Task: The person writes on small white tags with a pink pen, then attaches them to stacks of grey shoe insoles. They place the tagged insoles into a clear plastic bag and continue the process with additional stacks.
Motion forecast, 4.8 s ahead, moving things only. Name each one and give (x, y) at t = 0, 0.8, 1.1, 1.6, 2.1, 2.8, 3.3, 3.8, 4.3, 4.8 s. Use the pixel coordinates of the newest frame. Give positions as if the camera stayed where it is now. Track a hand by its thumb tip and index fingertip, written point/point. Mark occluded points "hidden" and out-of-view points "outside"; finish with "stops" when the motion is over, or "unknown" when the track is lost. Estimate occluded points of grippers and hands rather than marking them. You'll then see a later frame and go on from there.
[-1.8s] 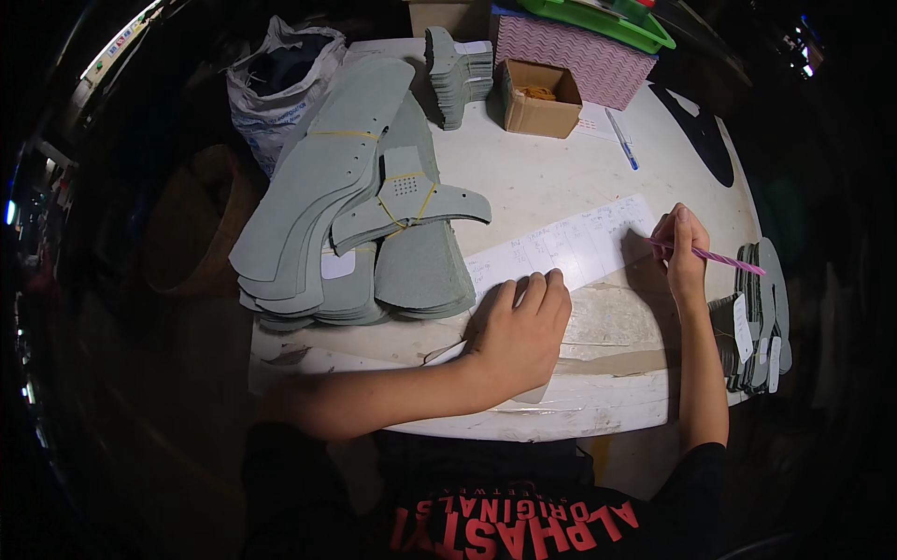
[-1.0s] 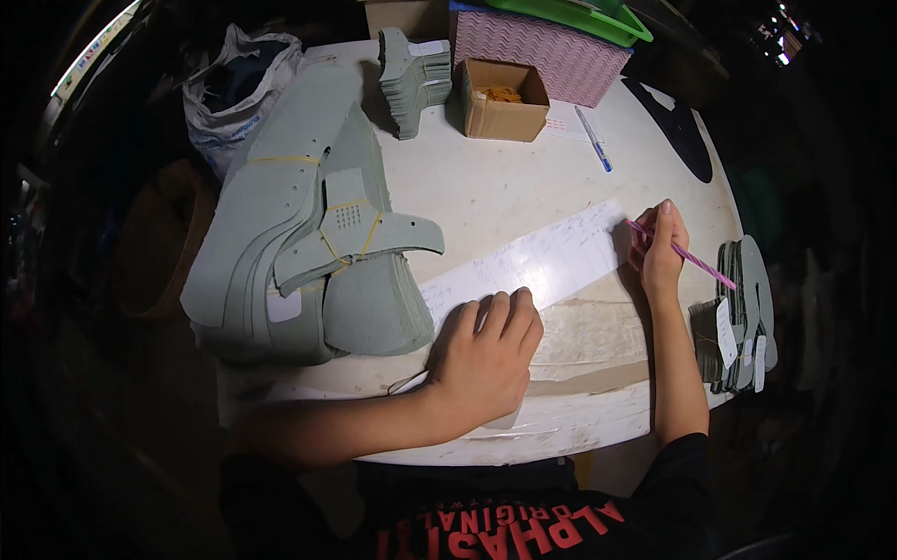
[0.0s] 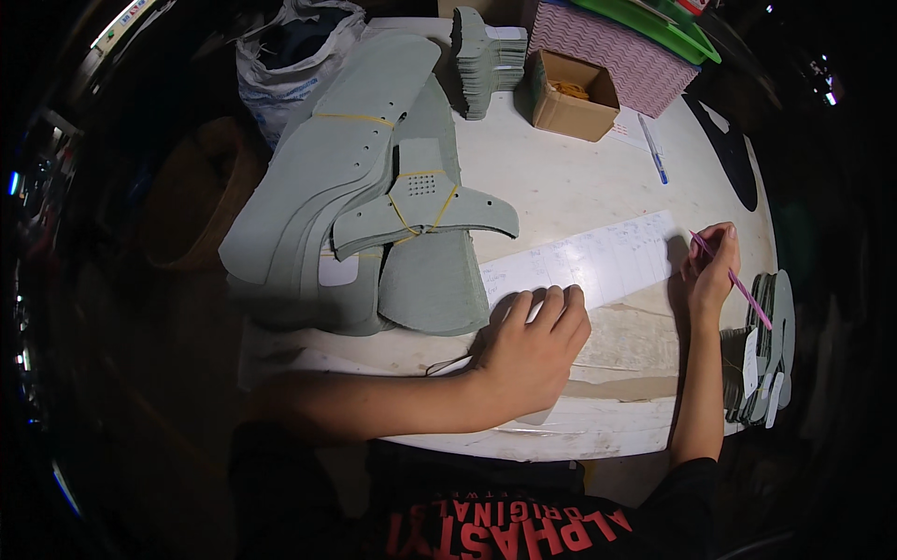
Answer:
pink pen: (732, 277) (727, 257) (724, 254) (724, 253) (723, 253) (722, 253) (721, 260) (716, 272) (716, 263) (716, 261)
bundle of long grey shoe pieces: (336, 147) (336, 147) (336, 147) (348, 120) (351, 118) (348, 126) (358, 124) (332, 142) stops
left hand: (555, 353)/(570, 306) (590, 345)/(599, 297) (374, 193)/(377, 95) (297, 143)/(334, 102) (332, 169)/(339, 154) (321, 123)/(339, 88) (365, 174)/(386, 121) (558, 445)/(612, 388) stops
right hand: (731, 227)/(705, 238) (722, 212)/(696, 226) (717, 208)/(693, 225) (716, 209)/(693, 223) (712, 208)/(691, 223) (712, 208)/(691, 225) (711, 211)/(686, 229) (698, 212)/(681, 234) stops

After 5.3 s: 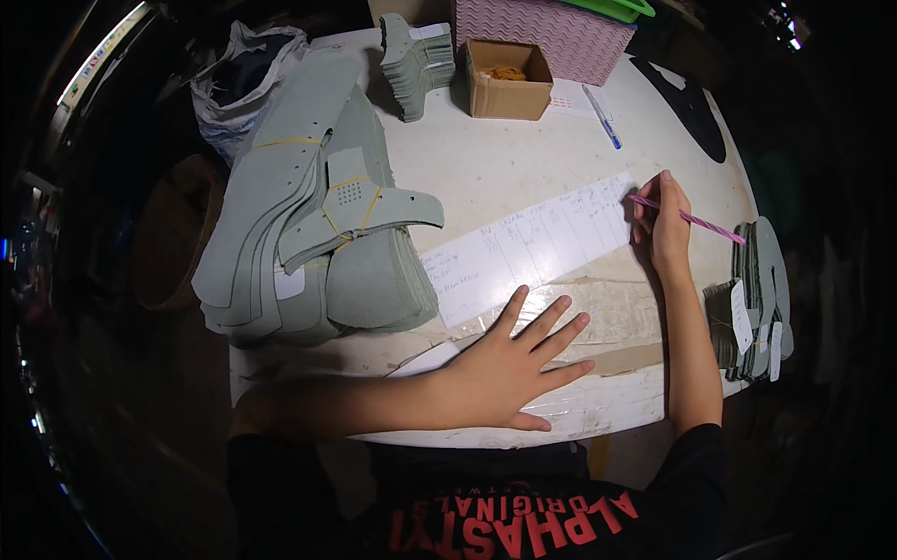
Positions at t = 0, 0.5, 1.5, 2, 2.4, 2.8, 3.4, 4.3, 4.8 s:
pink pen: (687, 217) (686, 216) (683, 238) (667, 225) (664, 227) (665, 222) (666, 215) (556, 287) (543, 325)
right hand: (665, 172)/(642, 196) (665, 171)/(640, 198) (646, 174)/(636, 204) (627, 178)/(614, 203) (620, 180)/(611, 203) (620, 179)/(612, 203) (629, 173)/(618, 201) (582, 308)/(596, 302) (464, 419)/(468, 428)

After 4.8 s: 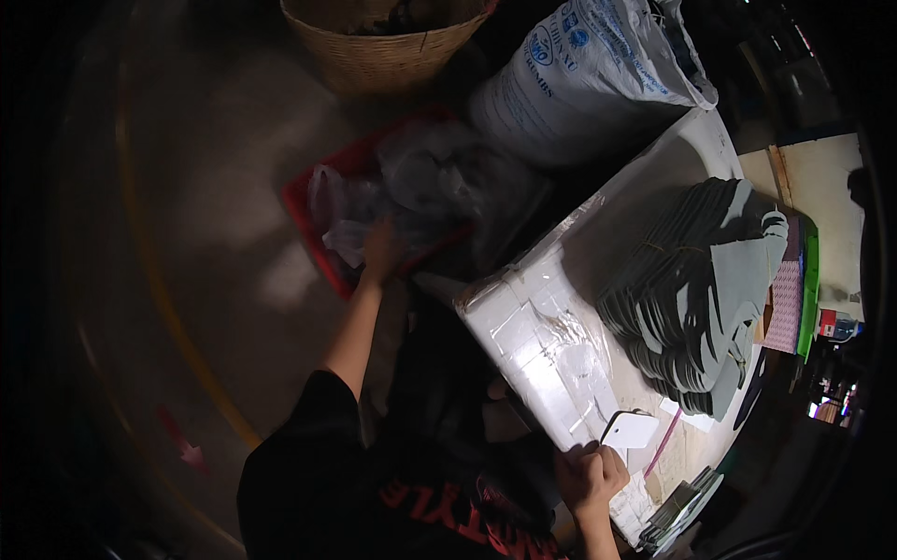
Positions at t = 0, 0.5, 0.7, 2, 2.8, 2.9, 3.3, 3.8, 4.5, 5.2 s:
clear plastic bag: (476, 189) (492, 181) (496, 182) (487, 185) (575, 242) (673, 374) (753, 527) (744, 517) (728, 507) (708, 481)
small white handwritten tag: hidden hidden hidden hidden hidden hidden (705, 466) (660, 364) (606, 456) (575, 430)
left hand: (403, 236)/(394, 213) (463, 217)/(458, 185) (450, 199)/(439, 166) (401, 197)/(406, 188) unknown
right hand: (560, 452)/(581, 468) (566, 472)/(580, 490) (568, 477)/(583, 494) (560, 467)/(575, 488) (549, 453)/(581, 438) (561, 477)/(621, 454) (646, 455)/(653, 409) (630, 437)/(614, 386) (715, 434)/(727, 416) (675, 410)/(677, 392)

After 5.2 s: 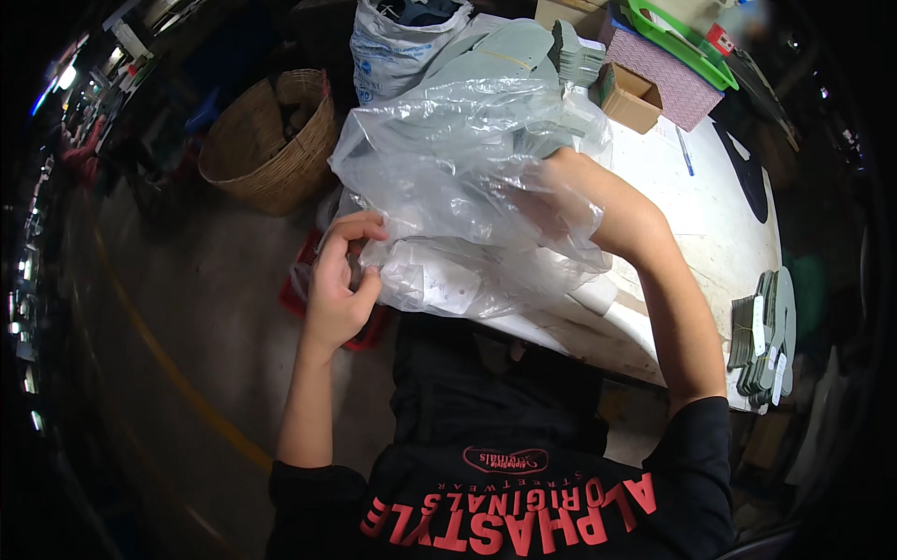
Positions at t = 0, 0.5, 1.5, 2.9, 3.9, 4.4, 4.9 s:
pink pen: (634, 261) (634, 261) (634, 261) (648, 239) (711, 342) stops
clear plastic bag: (469, 203) (459, 210) (453, 227) (449, 211) stops
small white handwritten tag: (437, 284) hidden hidden (675, 274) (670, 284) stops
left hand: (370, 270)/(379, 240) (378, 269)/(380, 239) (367, 267)/(356, 241) (622, 366)/(646, 368) (631, 342)/(654, 315) stops
right hand: (535, 214)/(519, 200) (460, 275)/(455, 250) (430, 306)/(419, 273) (647, 287)/(655, 292) (687, 297)/(677, 314) stops

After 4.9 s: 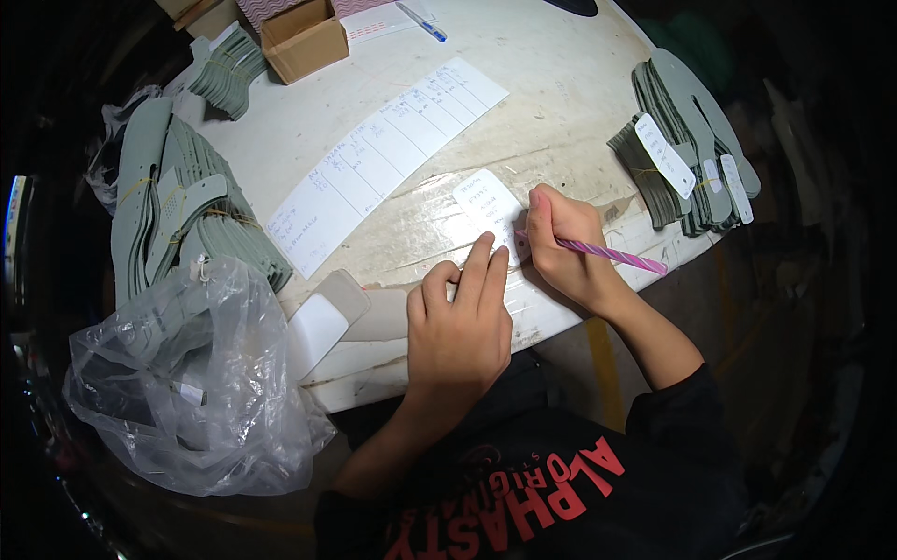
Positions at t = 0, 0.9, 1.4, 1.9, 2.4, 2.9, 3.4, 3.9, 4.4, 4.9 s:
pink pen: (591, 249) (567, 195) (553, 169) stops
clear plastic bag: (199, 378) (199, 378) (199, 378) (199, 378) (199, 378) (219, 438) (180, 481) (210, 533) (239, 482) (315, 491)
small white handwritten tag: (491, 207) (485, 221) (485, 221) (485, 221) (485, 221) (485, 221) (485, 221) (485, 221) (485, 221) (507, 193)
thick bundle of small grey shoe pieces: (226, 70) (226, 70) (238, 66) (225, 53) outside (123, 356) (164, 509) hidden hidden hidden
thin bundle of T-shaped grey shoe pieces: (175, 203) (175, 203) (175, 203) (175, 203) (175, 203) (175, 203) (175, 203) (191, 207) (262, 504) (316, 454)
left hand: (490, 306)/(495, 254) (381, 365)/(395, 347) (384, 359)/(384, 335) (400, 354)/(401, 336) (442, 512)/(445, 530) (121, 500)/(111, 468) unknown
right hand: (525, 201)/(534, 223) (487, 134)/(509, 85) (217, 49)/(279, 34) (207, 81)/(250, 32) outside (104, 342)/(125, 358) (138, 535)/(123, 441) (208, 192)/(203, 165) (291, 510)/(294, 493) (505, 233)/(543, 182)

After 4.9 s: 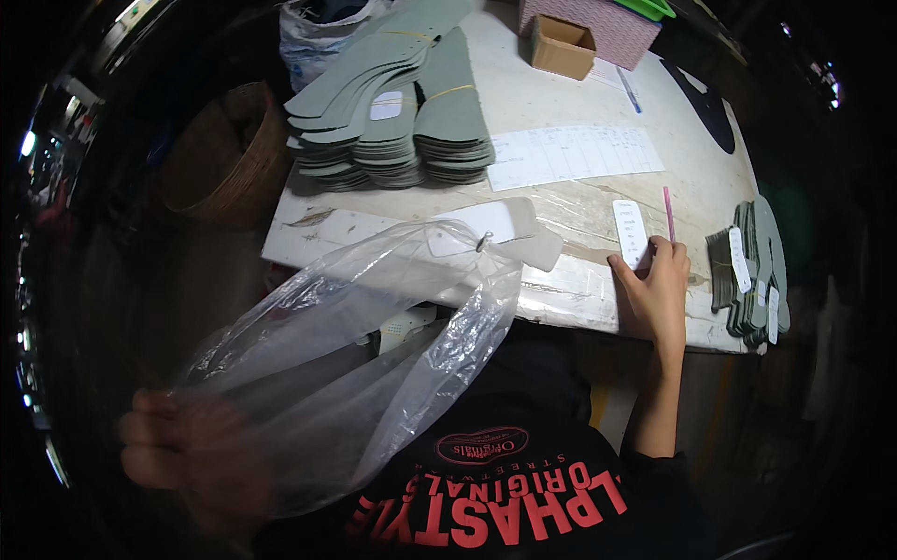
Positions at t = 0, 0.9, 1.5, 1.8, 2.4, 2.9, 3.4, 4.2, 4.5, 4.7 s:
clear plastic bag: (350, 371) (396, 358) (379, 374) (362, 340) (320, 321) (268, 289) (294, 288) (305, 281) stops
small white handwritten tag: (631, 234) (366, 323) hidden hidden hidden hidden hidden hidden hidden hidden
left hand: (148, 463)/(162, 453) (490, 544)/(490, 534) (500, 536)/(485, 519) (385, 467)/(371, 426) (281, 325)/(285, 321) (247, 292)/(247, 294) (272, 323)/(271, 326) (272, 300)/(269, 297) (326, 331)/(303, 321) (307, 307)/(281, 297)
right hand: (620, 257)/(657, 239) (388, 356)/(377, 319) (369, 381)/(354, 349) (419, 381)/(405, 360) (399, 295)/(400, 295) (400, 316)/(395, 312) (405, 322)/(398, 318) (409, 327)/(401, 319) stops

